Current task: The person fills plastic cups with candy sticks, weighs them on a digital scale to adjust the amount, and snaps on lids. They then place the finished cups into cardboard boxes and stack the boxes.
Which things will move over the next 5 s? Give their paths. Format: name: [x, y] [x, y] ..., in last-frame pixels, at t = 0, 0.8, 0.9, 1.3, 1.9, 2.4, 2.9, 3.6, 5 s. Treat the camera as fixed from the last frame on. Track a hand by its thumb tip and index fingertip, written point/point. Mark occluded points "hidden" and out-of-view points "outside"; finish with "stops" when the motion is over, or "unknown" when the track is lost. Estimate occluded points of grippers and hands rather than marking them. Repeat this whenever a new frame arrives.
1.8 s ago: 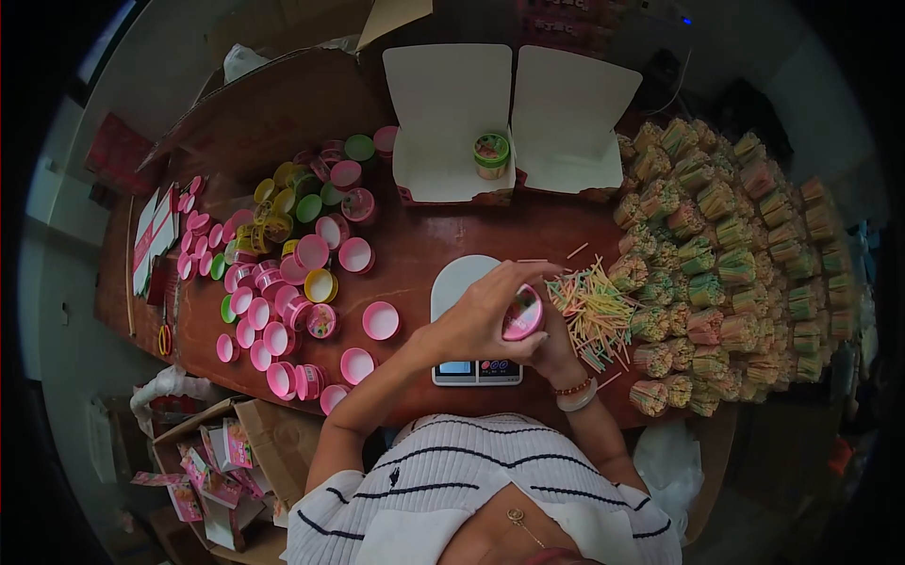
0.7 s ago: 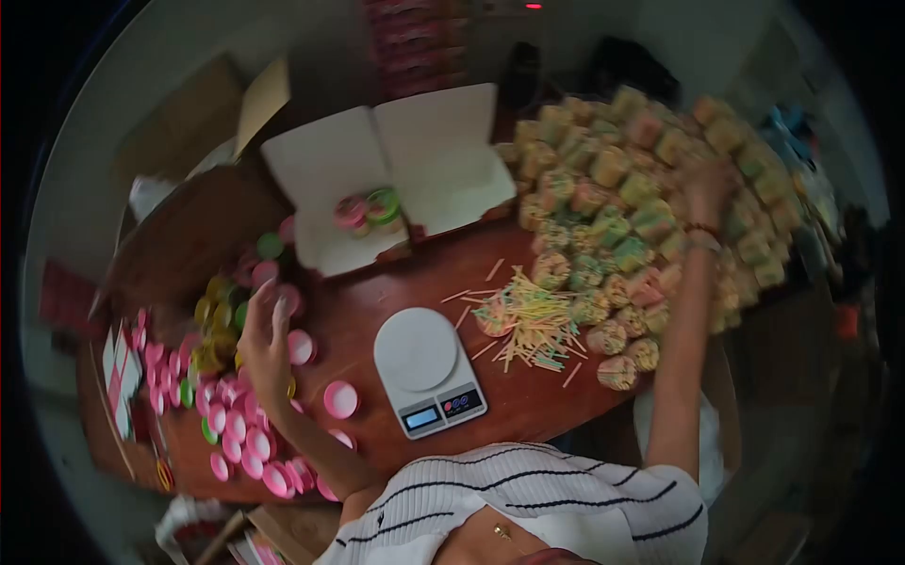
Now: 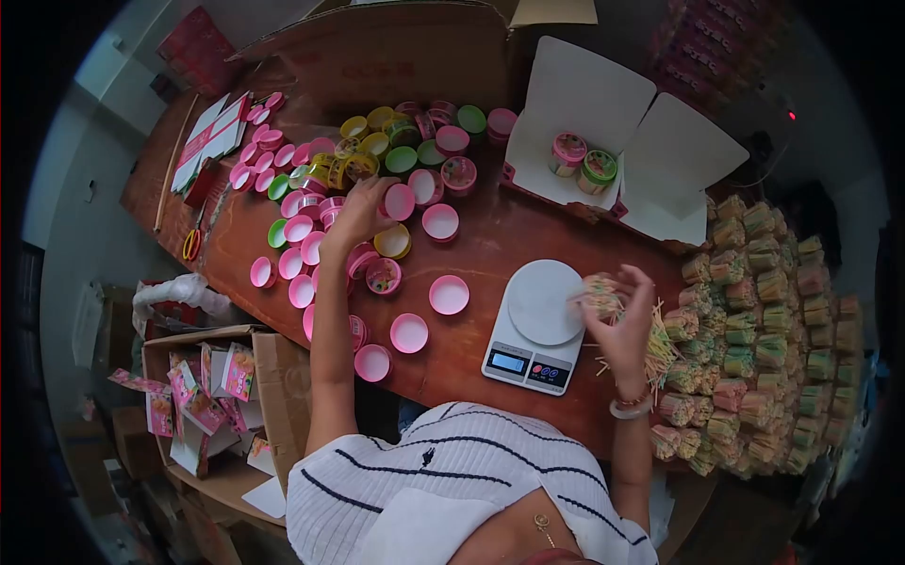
clear cup of candy sticks: [601, 298] [570, 297] stops
pink plastic lid: hidden [407, 252] [412, 256] [405, 257] [385, 262] [403, 265] [421, 262] [399, 265] [418, 271]
left hand: [393, 220]/[397, 180] [396, 264]/[394, 210] [394, 261]/[399, 216] [382, 265]/[394, 232] [360, 267]/[378, 245] [391, 271]/[390, 235] [406, 266]/[414, 225] [387, 271]/[393, 232] [408, 276]/[409, 236]
right hand: [586, 305]/[625, 266] [623, 335]/[648, 309] [617, 331]/[639, 305] [636, 339]/[637, 327] [646, 366]/[657, 354] [666, 348]/[669, 339] [621, 296]/[619, 286] [590, 302]/[583, 282] [624, 363]/[629, 358]

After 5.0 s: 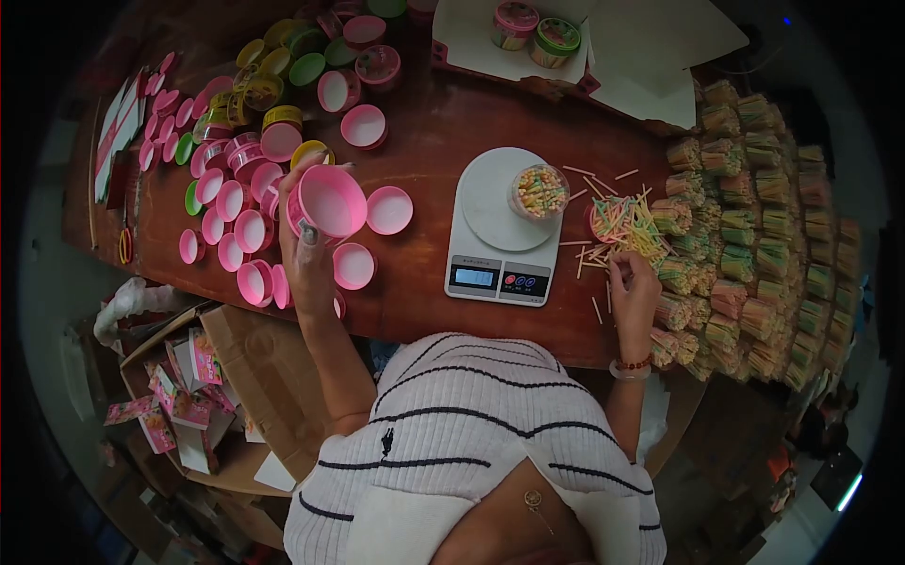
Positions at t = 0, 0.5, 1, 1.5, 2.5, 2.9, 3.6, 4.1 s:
clear cup of candy sticks: [539, 192] [539, 192] [544, 200] [535, 201] [535, 201] [551, 220] [573, 222] [572, 238]
pink plastic lid: [328, 203] [334, 200] [321, 200] [310, 206] [416, 183] [526, 201] [557, 197] [588, 237]
left hand: [308, 219]/[312, 158] [313, 220]/[318, 153] [297, 219]/[300, 155] [287, 221]/[293, 163] [454, 213]/[418, 137] [553, 226]/[548, 171] [597, 226]/[602, 159] [612, 259]/[647, 211]
right hand: [612, 265]/[617, 259] [553, 209]/[555, 193] [517, 212]/[578, 154] [580, 285]/[626, 249] [585, 247]/[626, 214] [525, 241]/[564, 185] [640, 238]/[593, 199] [600, 186]/[553, 173]

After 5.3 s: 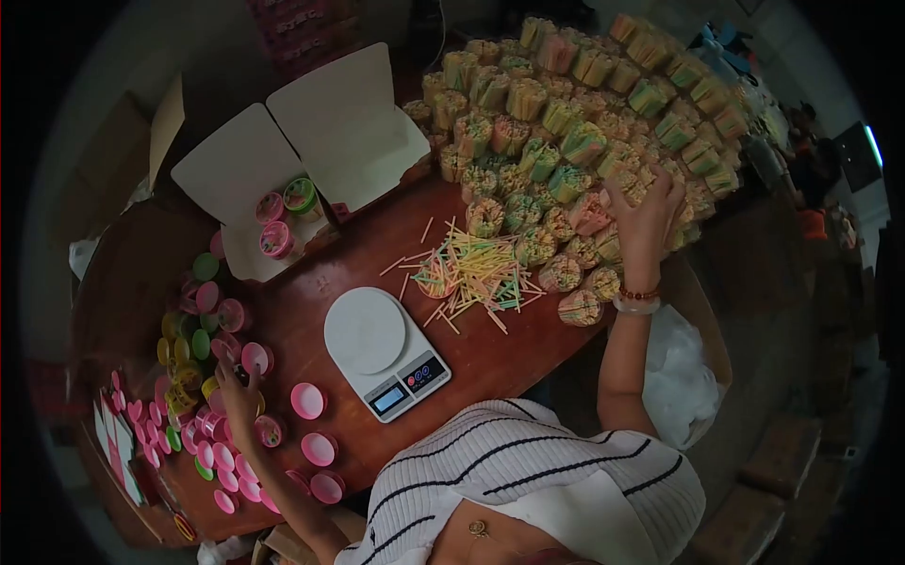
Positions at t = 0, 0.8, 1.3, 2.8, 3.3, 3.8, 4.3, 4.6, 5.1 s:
clear cup of candy sticks: [636, 189] [366, 337] [364, 337] [396, 331] [407, 318] [354, 348] stops
yellow plastic lid: hidden hidden hidden [371, 362] [357, 373] [345, 383] [334, 392] [293, 410] [320, 404]
small bunch of candy sticks: hidden hidden hidden hidden hidden [360, 329] [411, 290] hidden hidden
left hand: [252, 368]/[221, 346] [221, 373]/[192, 351] [196, 376]/[171, 372] [402, 365]/[382, 307] [405, 345]/[393, 294] [371, 366]/[337, 334] [353, 385]/[315, 354] [307, 393]/[284, 372] [339, 391]/[306, 362]
right hand: [614, 183]/[655, 167] [370, 357]/[353, 298] [424, 316]/[434, 261] [411, 338]/[386, 286] [432, 278]/[394, 273] [345, 333]/[324, 313] [407, 266]/[383, 275] [473, 266]/[469, 247] [382, 338]/[352, 299]

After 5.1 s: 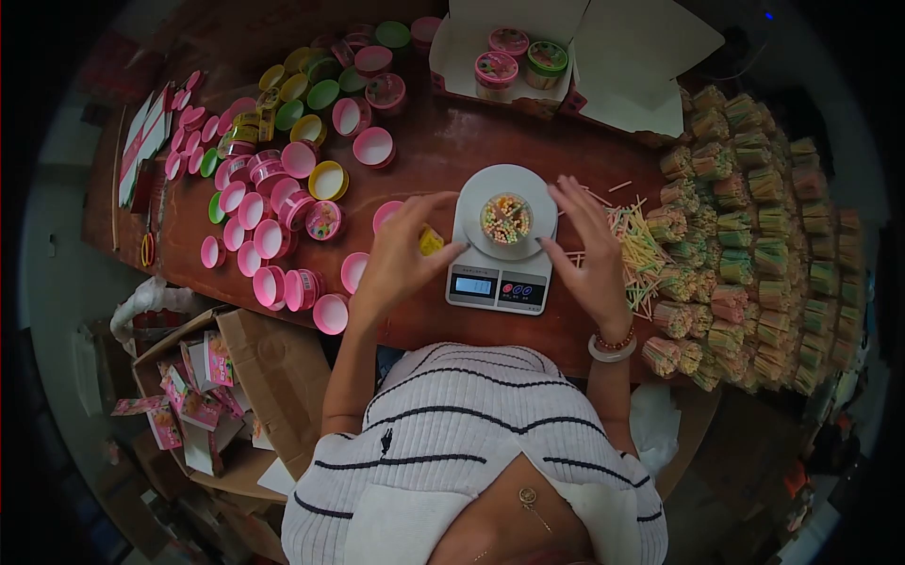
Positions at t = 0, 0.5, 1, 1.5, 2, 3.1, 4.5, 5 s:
clear cup of candy sticks: [505, 219] [530, 224] [562, 224] [556, 218] [514, 212] [524, 214] [541, 246] [543, 252]
yellow plastic lid: [428, 242] [501, 244] hidden hidden hidden [392, 206] [510, 223] [517, 238]
left hand: [459, 246]/[453, 193] [528, 256]/[527, 192] [560, 250]/[554, 197] [544, 248]/[540, 190] [506, 240]/[504, 192] [360, 179]/[397, 162] [539, 235]/[552, 187] [538, 242]/[552, 200]
right hand: [547, 240]/[561, 185] [551, 204]/[538, 173] [590, 198]/[548, 172] [599, 193]/[561, 161] [534, 197]/[517, 162] [644, 254]/[647, 250] [551, 265]/[556, 220] [574, 222]/[537, 198]

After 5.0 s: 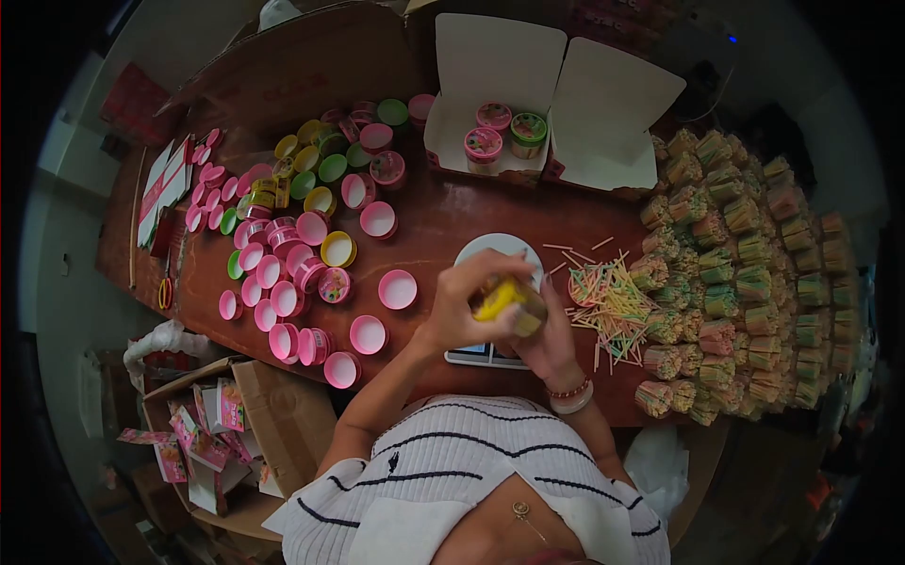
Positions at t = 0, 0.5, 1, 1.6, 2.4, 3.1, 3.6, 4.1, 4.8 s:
clear cup of candy sticks: [523, 311] [528, 291] [538, 269] [444, 117] [459, 120] stops
yellow plastic lid: [498, 299] [503, 274] [519, 241] [446, 96] [459, 110] stops
green plastic lid: hidden hidden hidden hidden [334, 166] [288, 210] [393, 287] hidden hidden
left hand: [514, 302]/[524, 265] [524, 285]/[526, 240] [548, 240]/[568, 204] [461, 90]/[456, 80] [338, 172]/[330, 150] [296, 209]/[280, 176] [369, 262]/[405, 251] [507, 320]/[498, 272] [504, 316]/[492, 279]
right hand: [546, 282]/[516, 263] [550, 295]/[539, 264] [557, 272]/[549, 255] [832, 239]/[849, 252] [500, 295]/[525, 245] [568, 294]/[594, 259] [493, 291]/[490, 244] [529, 261]/[495, 246] [531, 258]/[504, 241]

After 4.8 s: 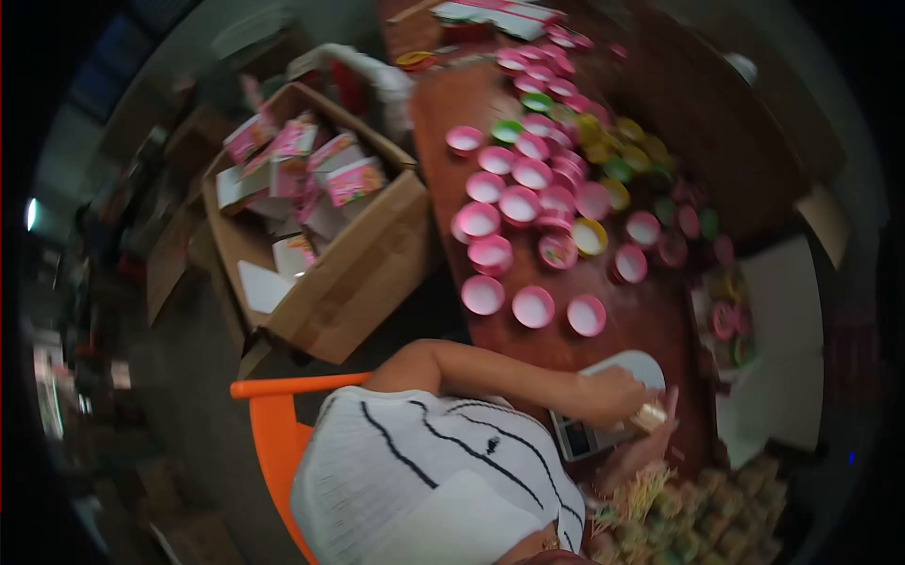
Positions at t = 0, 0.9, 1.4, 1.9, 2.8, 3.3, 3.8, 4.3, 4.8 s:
clear cup of candy sticks: [646, 415] [634, 409] [634, 409] [638, 423] [670, 440] [656, 422] [669, 427] [619, 468] [743, 370]
green plastic lid: hidden [617, 365] [628, 332] [647, 408] [668, 412] [657, 401] [671, 400] [645, 471] [746, 361]
small bunch of candy sticks: hidden [655, 426] [656, 489] hidden hidden hidden hidden hidden hidden
left hand: [617, 425]/[642, 399] [631, 382]/[646, 363] [631, 296]/[646, 311] [644, 424]/[680, 409] [676, 417]/[692, 412] [677, 398]/[687, 395] [679, 411]/[701, 394] [635, 482]/[675, 494] [744, 369]/[762, 358]
right hand: [676, 423]/[672, 391] [681, 434]/[683, 404] [659, 494]/[651, 490] [603, 404]/[660, 400] [650, 435]/[674, 438] [636, 421]/[669, 420] [676, 451]/[677, 413] [598, 443]/[638, 423] [677, 523]/[669, 494]

